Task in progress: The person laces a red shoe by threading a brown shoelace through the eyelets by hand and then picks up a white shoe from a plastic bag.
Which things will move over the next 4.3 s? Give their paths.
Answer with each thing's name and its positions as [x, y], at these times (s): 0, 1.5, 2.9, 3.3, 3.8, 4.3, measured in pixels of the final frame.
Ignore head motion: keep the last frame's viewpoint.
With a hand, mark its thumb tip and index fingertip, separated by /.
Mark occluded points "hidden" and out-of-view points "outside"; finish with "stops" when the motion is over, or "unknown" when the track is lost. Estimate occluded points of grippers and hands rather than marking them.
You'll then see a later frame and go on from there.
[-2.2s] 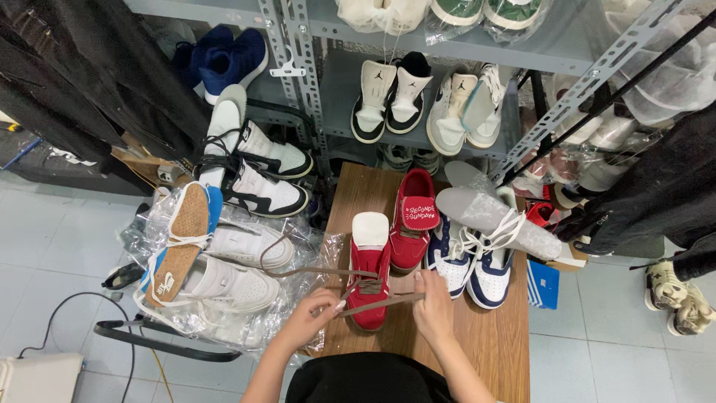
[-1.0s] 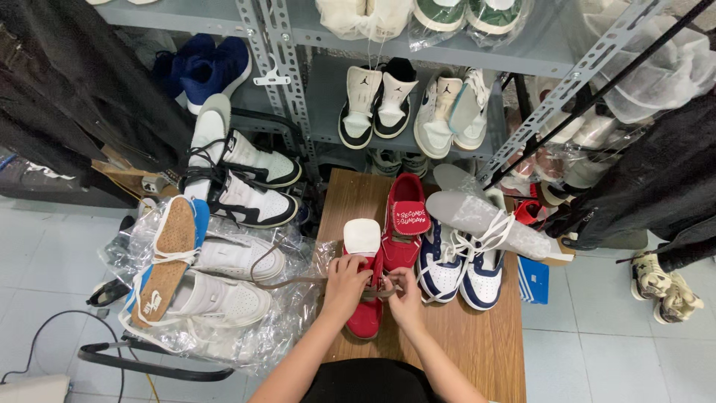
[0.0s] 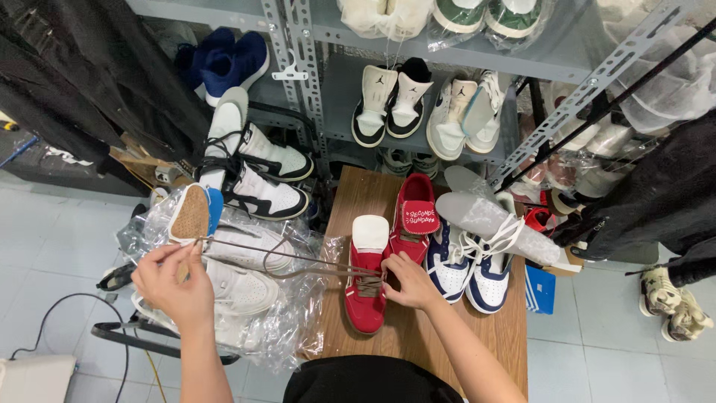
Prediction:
brown shoelace: [324, 269] [325, 280] [365, 288] [355, 298] stops
left hand: [201, 248]/[194, 253] [265, 270]/[258, 253] [349, 274]/[348, 270] [350, 275]/[351, 274] [352, 277]/[351, 277] [346, 269]/[340, 262]
right hand: [386, 288]/[388, 271] [361, 297]/[363, 292] [348, 322]/[349, 315] [368, 274]/[367, 267] stops

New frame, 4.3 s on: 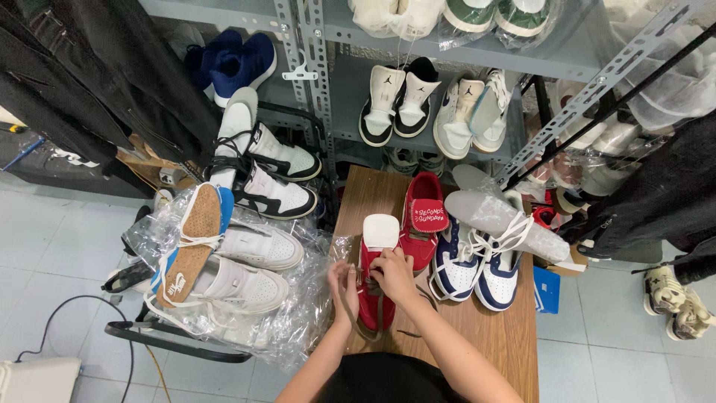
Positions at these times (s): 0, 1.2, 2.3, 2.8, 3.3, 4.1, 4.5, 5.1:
brown shoelace: [365, 298] [396, 297] [413, 288] [399, 289] [380, 285] stops
left hand: [352, 267]/[346, 261] [370, 253]/[363, 233] [380, 260]/[367, 230] [375, 273]/[369, 225] [370, 272]/[370, 239] [370, 272]/[374, 242] [371, 261]/[374, 236] [372, 264]/[371, 258]
right hand: [374, 275]/[374, 270] [443, 335]/[445, 321] [572, 332]/[556, 324] [451, 283]/[446, 276] [395, 277]/[393, 272] [388, 275]/[386, 272] [385, 275]/[386, 270] [382, 271]/[384, 270]

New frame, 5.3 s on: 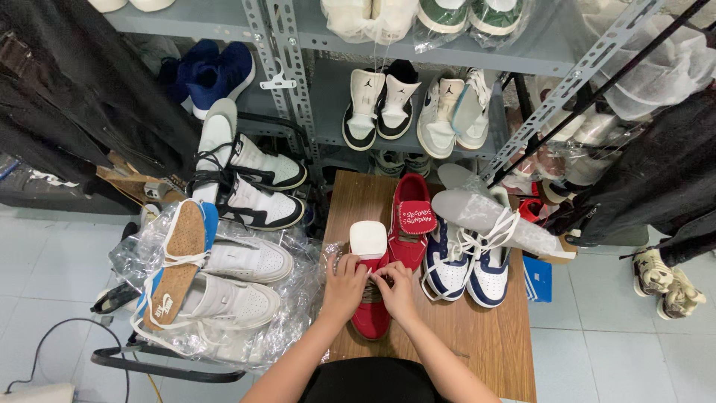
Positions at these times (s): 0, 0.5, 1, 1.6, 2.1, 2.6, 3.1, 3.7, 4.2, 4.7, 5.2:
brown shoelace: [370, 287] [371, 287] [358, 281] [357, 282] [404, 285] [336, 281] [324, 282] [312, 288] [313, 295] [328, 289] [353, 285]
left hand: [366, 275]/[362, 269] [366, 276]/[359, 272] [247, 246]/[269, 257] [236, 250]/[222, 242] [414, 277]/[412, 289] [248, 275]/[255, 272] [210, 274]/[213, 269] [220, 287]/[234, 294] [232, 311]/[246, 320] [231, 293]/[238, 297] [338, 295]/[337, 287]
right hand: [375, 277]/[377, 276] [376, 276]/[377, 275] [395, 274]/[394, 271] [393, 294]/[399, 303] [446, 262]/[445, 284] [373, 254]/[392, 230] [372, 257]/[378, 247] [342, 291]/[340, 282] [336, 294]/[332, 295] [374, 259]/[383, 244] [374, 262]/[376, 256]

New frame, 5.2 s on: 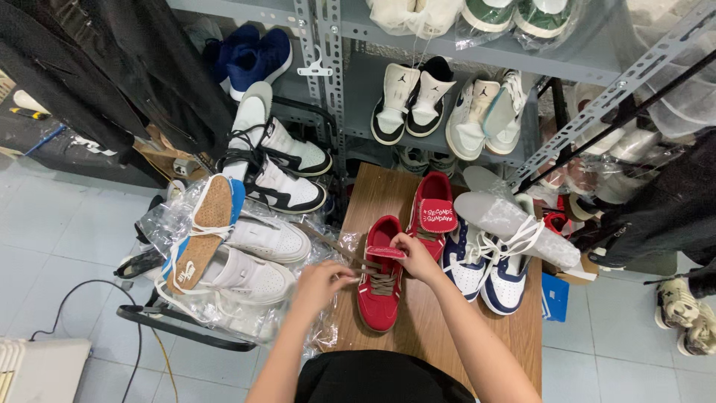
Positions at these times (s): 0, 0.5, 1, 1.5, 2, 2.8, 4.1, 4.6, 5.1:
brown shoelace: [367, 273] [380, 278] [381, 278] [383, 279] [384, 279] [404, 268] [402, 268] [385, 283] [387, 283]
left hand: [352, 281]/[351, 274] [376, 267]/[371, 267] [375, 267]/[370, 266] [379, 269]/[378, 268] [379, 270]/[379, 268] [364, 267]/[361, 266] [391, 255]/[394, 261] [365, 280]/[363, 289] [379, 270]/[381, 260]
right hand: [389, 255]/[391, 249] [391, 252]/[391, 248] [390, 251]/[391, 248] [389, 250]/[391, 244] [387, 268]/[392, 271] [575, 271]/[560, 272] [431, 274]/[447, 276] [425, 270]/[419, 269] [407, 268]/[403, 267]

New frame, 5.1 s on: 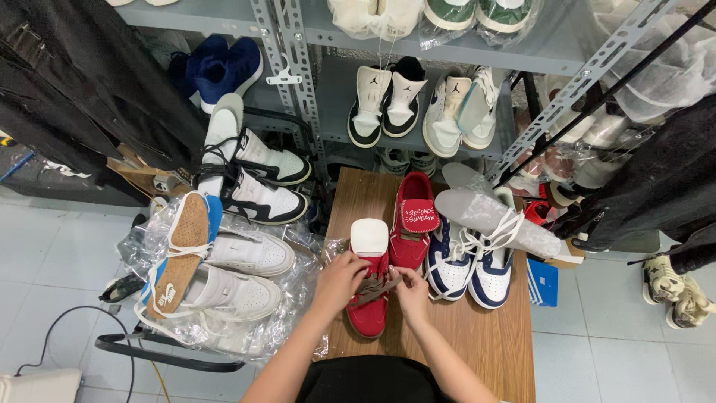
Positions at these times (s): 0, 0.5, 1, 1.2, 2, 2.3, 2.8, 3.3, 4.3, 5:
brown shoelace: [374, 287] [378, 285] [372, 280] [359, 276] [365, 283] [357, 278] [355, 282] [363, 286] stops
left hand: [364, 274]/[366, 265] [376, 272]/[379, 264] [361, 258]/[358, 259] [289, 231]/[292, 228] [334, 274]/[334, 260] [306, 262]/[307, 245] [323, 273]/[323, 250] [339, 272]/[339, 261] [345, 269]/[342, 264] [349, 269]/[348, 267]
right hand: [393, 270]/[390, 269] [390, 268]/[395, 266] [391, 275]/[389, 261] [390, 283]/[389, 262] [405, 355]/[407, 344] [387, 306]/[390, 293] [372, 286]/[376, 292] [359, 326]/[363, 320] [347, 339]/[352, 333] [366, 269]/[363, 262]

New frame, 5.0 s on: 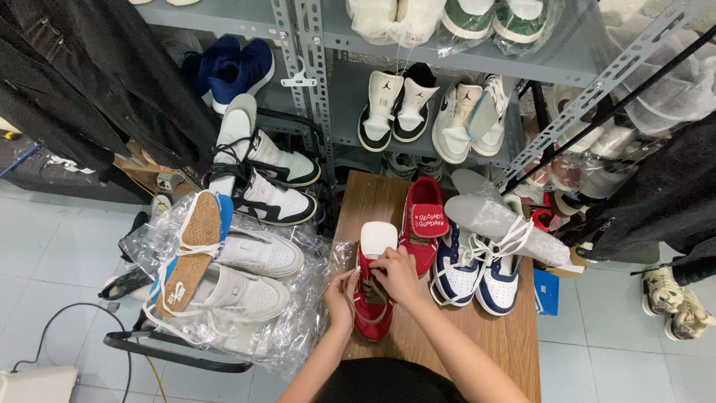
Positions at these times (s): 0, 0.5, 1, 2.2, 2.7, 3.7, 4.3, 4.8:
brown shoelace: [370, 294] [369, 289] [367, 287] [371, 293] [372, 291] [387, 277] [401, 293] [391, 281]
left hand: [357, 274]/[357, 271] [358, 271]/[359, 273] [357, 272]/[358, 271] [361, 268]/[362, 252] [363, 267]/[365, 257] [353, 285]/[363, 255] [392, 293]/[396, 279] [336, 260]/[321, 262]
right hand: [375, 273]/[373, 267] [372, 276]/[374, 272] [372, 276]/[375, 273] [371, 275]/[373, 269] [372, 279]/[374, 273] [477, 245]/[475, 244] [424, 357]/[426, 360] [495, 289]/[487, 289]

